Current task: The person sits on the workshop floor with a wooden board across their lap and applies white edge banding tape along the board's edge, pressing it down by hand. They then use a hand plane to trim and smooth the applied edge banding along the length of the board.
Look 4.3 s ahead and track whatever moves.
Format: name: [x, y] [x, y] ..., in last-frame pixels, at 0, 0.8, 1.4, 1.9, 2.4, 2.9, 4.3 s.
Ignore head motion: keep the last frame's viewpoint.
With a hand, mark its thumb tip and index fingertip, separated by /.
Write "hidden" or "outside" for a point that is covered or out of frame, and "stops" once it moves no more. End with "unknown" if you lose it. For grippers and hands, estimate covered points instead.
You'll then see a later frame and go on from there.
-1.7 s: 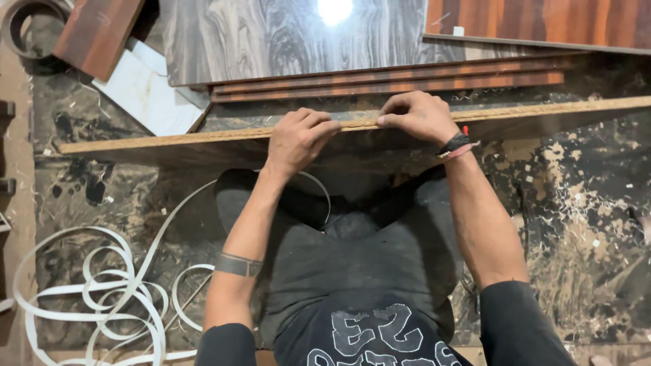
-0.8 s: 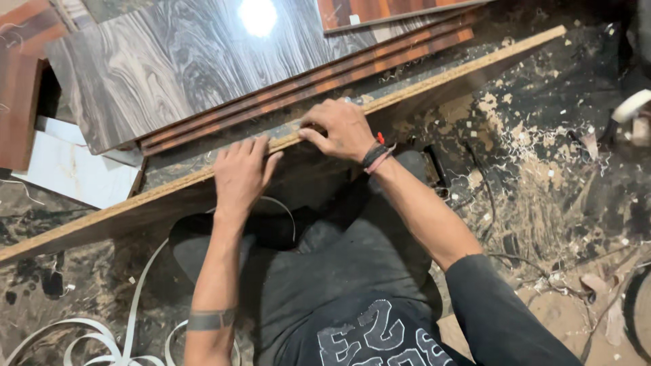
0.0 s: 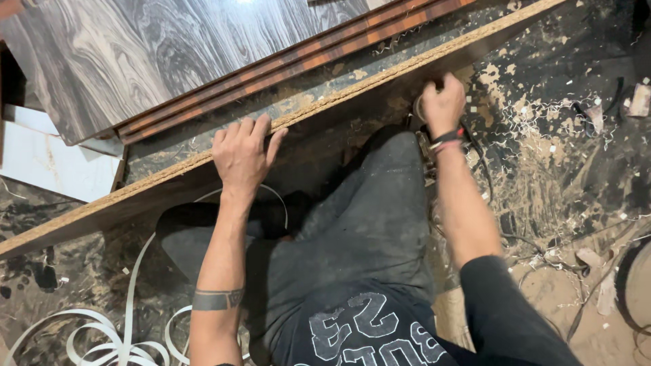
long wood-grain laminated board: [285, 130] [296, 129] [274, 134] [269, 132] [270, 131] [271, 132] [287, 133]
masking tape roll: [423, 108] [414, 109] [327, 158] [307, 118] [319, 126] [316, 136] [346, 129]
left hand: [284, 130]/[266, 122] [289, 135]/[271, 117] [310, 151]/[312, 131] [301, 132]/[292, 101] [292, 121]/[297, 104] [302, 135]/[300, 115] [340, 115]/[337, 102]
right hand: [428, 76]/[429, 71] [421, 117]/[428, 105] [337, 120]/[331, 124] [305, 143]/[328, 119] [327, 152]/[326, 138] [317, 151]/[319, 140] [349, 128]/[347, 124]

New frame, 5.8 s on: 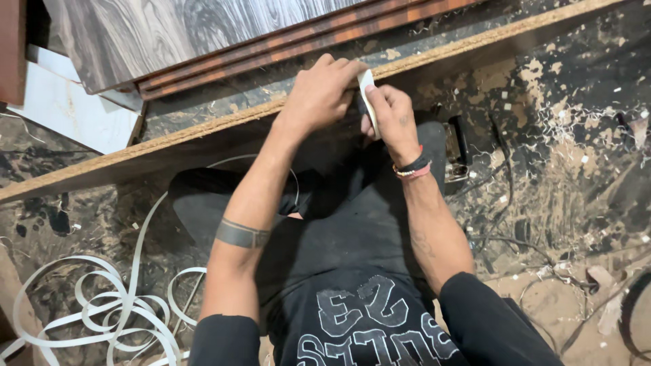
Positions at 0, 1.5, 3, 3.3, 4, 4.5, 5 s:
long wood-grain laminated board: [305, 112] [301, 115] [376, 88] [370, 95] [377, 98] [376, 95] [369, 92]
masking tape roll: [368, 104] [360, 125] [347, 131] [332, 132] [323, 131] [322, 134] [323, 128]
left hand: [349, 93]/[363, 69] [372, 91]/[361, 82] [352, 86]/[341, 77] [321, 120]/[316, 112] [313, 87]/[304, 86] [314, 93]/[310, 93] [307, 116]/[309, 97]
right hand: [371, 87]/[369, 103] [368, 92]/[366, 105] [343, 145]/[337, 132] [332, 145]/[324, 132] [318, 119]/[321, 137] [319, 114]/[321, 135] [323, 116]/[318, 138]

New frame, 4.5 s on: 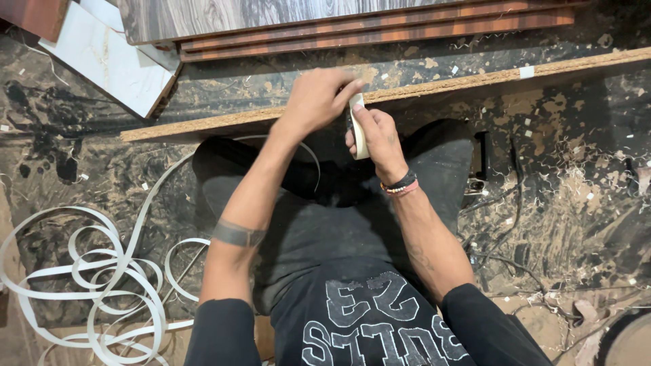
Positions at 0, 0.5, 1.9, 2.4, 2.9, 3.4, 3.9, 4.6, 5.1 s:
long wood-grain laminated board: [417, 99] [411, 94] [407, 95] [393, 101] [362, 107] [377, 95] [408, 80] [448, 80] [416, 88]
masking tape roll: [357, 127] [359, 121] [380, 125] [376, 60] [332, 54] [349, 47] [456, 17] [518, 23] [451, 48]
left hand: [358, 85]/[352, 85] [345, 107]/[351, 89] [370, 107]/[360, 74] [332, 111]/[314, 96] [189, 130]/[161, 118] [209, 126]/[203, 112] [291, 105]/[253, 102] [397, 96]/[394, 69] [310, 96]/[313, 87]
right hand: [358, 107]/[355, 128] [361, 110]/[352, 130] [382, 120]/[368, 136] [344, 86]/[346, 76] [314, 79]/[326, 75] [333, 101]/[344, 81] [426, 67]/[436, 59] [482, 57]/[490, 55] [425, 91]/[436, 78]

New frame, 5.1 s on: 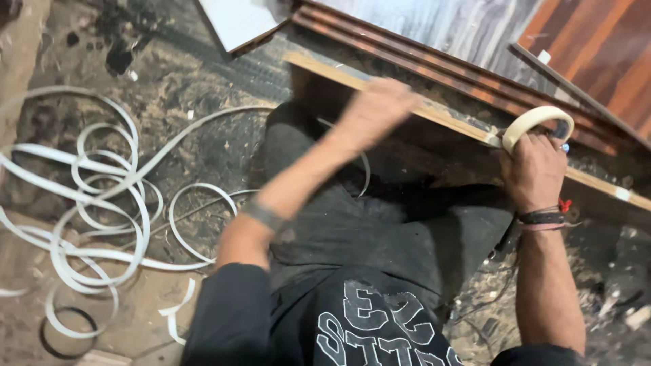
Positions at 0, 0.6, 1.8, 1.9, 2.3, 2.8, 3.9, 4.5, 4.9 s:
long wood-grain laminated board: [488, 147] [377, 116] [391, 125] [383, 122] [318, 92] [272, 76] [330, 76] [348, 49] [342, 59]
masking tape roll: [538, 130] [466, 127] [454, 154] [457, 158] [476, 158] [462, 128] [537, 173] [574, 134] [565, 131]
left hand: [403, 111]/[411, 104] [348, 121]/[360, 86] [402, 139]/[419, 126] [399, 140]/[413, 125] [303, 99]/[297, 76] [259, 77]/[251, 53] [277, 60]/[274, 20] [322, 100]/[306, 91] [325, 112]/[331, 114]
right hand: [495, 154]/[511, 148] [440, 140]/[444, 142] [432, 166]/[457, 157] [436, 168]/[460, 159] [450, 154]/[462, 155] [437, 135]/[444, 128] [550, 160]/[548, 149] [552, 113]/[563, 116] [548, 111]/[551, 113]

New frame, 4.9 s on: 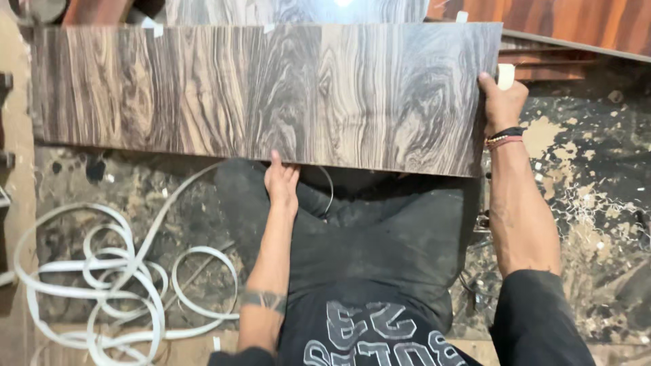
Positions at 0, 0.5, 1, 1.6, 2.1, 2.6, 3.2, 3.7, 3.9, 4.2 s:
long wood-grain laminated board: [267, 97] [257, 111] [267, 157] [251, 132] [275, 101] [281, 113] [265, 150] [295, 143] stops
masking tape roll: [505, 77] [492, 97] [485, 128] [440, 126] [422, 82] [419, 99] [433, 129] [439, 119] stops
long white edge banding strip: [114, 269] [114, 269] [114, 269] [114, 269] [114, 269] [114, 269] [114, 269] [114, 269] [130, 271] [127, 270]
left hand: [273, 147]/[284, 145] [274, 147]/[269, 142] [289, 190]/[287, 186] [295, 146]/[295, 139] [324, 126]/[319, 109] [277, 110]/[263, 89] [292, 152]/[279, 140] [337, 200]/[348, 193] [328, 194]/[330, 194] [236, 152]/[239, 150]
right hand: [479, 65]/[484, 65] [467, 88]/[472, 93] [461, 129]/[485, 140] [439, 139]/[437, 128] [408, 106]/[411, 89] [406, 119]/[410, 107] [419, 143]/[422, 137] [416, 144]/[424, 130] stops

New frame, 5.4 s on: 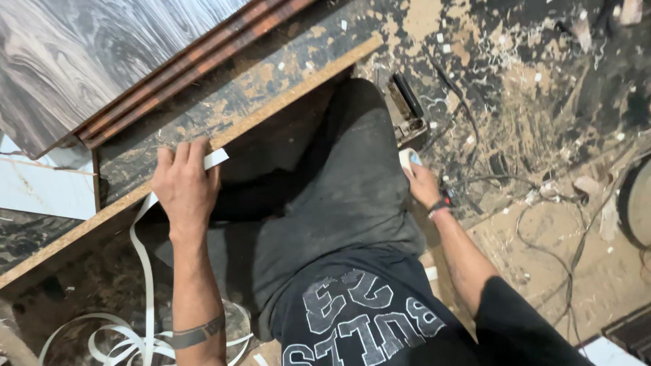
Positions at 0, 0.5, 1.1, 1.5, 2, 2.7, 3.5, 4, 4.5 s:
long wood-grain laminated board: [193, 171] [181, 171] [152, 187] [193, 173] [205, 156] [191, 170] [218, 161] [247, 115] [302, 112]
long white edge banding strip: [145, 290] [149, 289] [151, 292] [154, 291] [143, 312] [157, 298] [361, 83] [385, 43] [335, 80]
left hand: [213, 156]/[206, 142] [199, 167]/[186, 155] [102, 229]/[87, 215] [148, 197]/[136, 190] [274, 135]/[249, 109] [276, 126]/[258, 121] [356, 123]/[328, 83] [457, 36]/[449, 9] [432, 70]/[429, 44]
right hand: [398, 171]/[400, 165] [364, 86]/[383, 44] [338, 79]/[348, 50] [412, 74]/[430, 53] [460, 71]/[472, 29] [276, 148]/[277, 118] [439, 68]/[439, 55] [388, 100]/[385, 91] [391, 108]/[391, 96]

